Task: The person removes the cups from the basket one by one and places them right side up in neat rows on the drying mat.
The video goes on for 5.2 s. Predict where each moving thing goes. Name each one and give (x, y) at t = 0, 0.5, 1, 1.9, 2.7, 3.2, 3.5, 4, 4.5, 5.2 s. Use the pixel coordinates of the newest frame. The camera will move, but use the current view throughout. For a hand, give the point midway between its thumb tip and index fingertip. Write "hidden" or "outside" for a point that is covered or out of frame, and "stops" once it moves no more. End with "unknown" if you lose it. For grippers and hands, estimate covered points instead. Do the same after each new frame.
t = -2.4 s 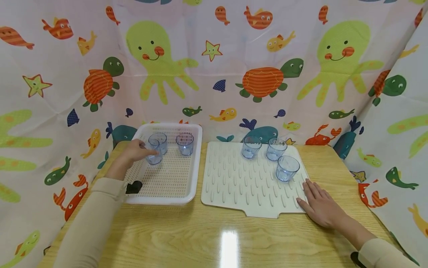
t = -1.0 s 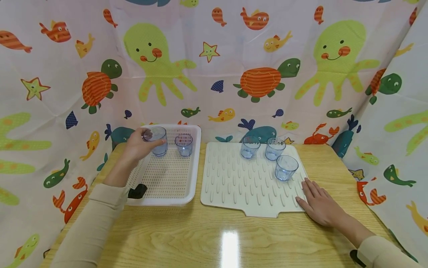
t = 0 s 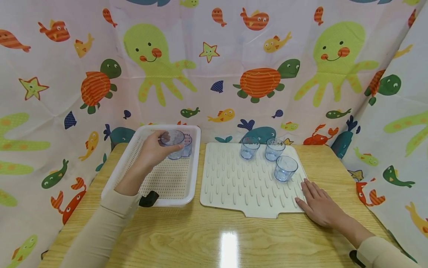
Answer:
clear blue cup: (173, 144) (180, 144) (191, 147) (211, 149) (236, 156) (244, 159) (248, 161) (252, 166) stops
left hand: (177, 139) (184, 138) (196, 141) (215, 144) (239, 151) (247, 154) (250, 157) (255, 161) (255, 163) (252, 161)

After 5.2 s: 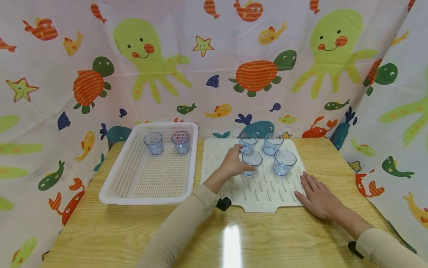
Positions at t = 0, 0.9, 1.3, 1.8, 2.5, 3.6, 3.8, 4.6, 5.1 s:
left hand: (250, 156) (242, 154) (236, 152) (217, 142) (195, 135) (181, 131) (181, 131) (180, 134) (183, 137)

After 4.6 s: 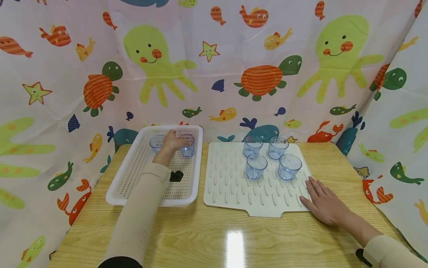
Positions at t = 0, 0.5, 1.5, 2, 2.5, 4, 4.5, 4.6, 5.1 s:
clear blue cup: (187, 145) (187, 145) (187, 146) (187, 145) (187, 144) (191, 135) (195, 134) (196, 134) (207, 134)
left hand: (185, 137) (188, 140) (188, 142) (189, 142) (190, 140) (194, 130) (199, 130) (200, 130) (210, 129)

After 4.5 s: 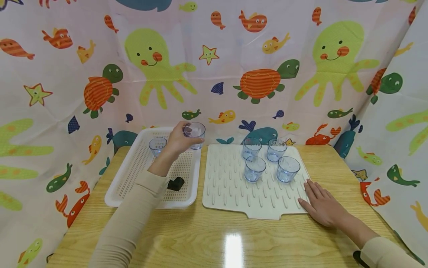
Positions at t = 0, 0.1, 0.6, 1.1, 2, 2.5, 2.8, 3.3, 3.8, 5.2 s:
clear blue cup: (195, 136) (196, 136) (207, 135) (219, 137) (224, 141) (224, 144) (224, 144) (226, 145) (230, 146) (230, 148)
left hand: (198, 132) (199, 131) (210, 131) (222, 132) (227, 137) (226, 140) (226, 140) (228, 141) (231, 142) (232, 138)

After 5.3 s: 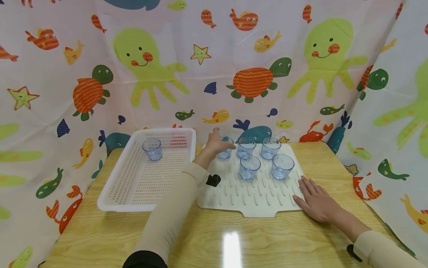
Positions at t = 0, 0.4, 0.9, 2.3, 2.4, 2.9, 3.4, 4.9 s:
clear blue cup: (152, 150) (152, 150) (152, 150) (152, 150) (152, 150) (154, 149) (154, 149) (159, 143)
left hand: (227, 136) (226, 133) (207, 133) (154, 140) (154, 141) (153, 143) (155, 145) (160, 137)

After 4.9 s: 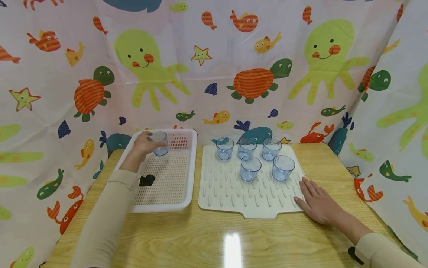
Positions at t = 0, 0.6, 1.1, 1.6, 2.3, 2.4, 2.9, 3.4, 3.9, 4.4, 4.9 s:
clear blue cup: (159, 144) (161, 140) (163, 140) (167, 141) (176, 142) (178, 142) (185, 146) (195, 149) (205, 153) (210, 156) (212, 160)
left hand: (160, 138) (162, 135) (165, 135) (168, 137) (179, 137) (181, 138) (188, 142) (199, 145) (209, 149) (214, 153) (217, 156)

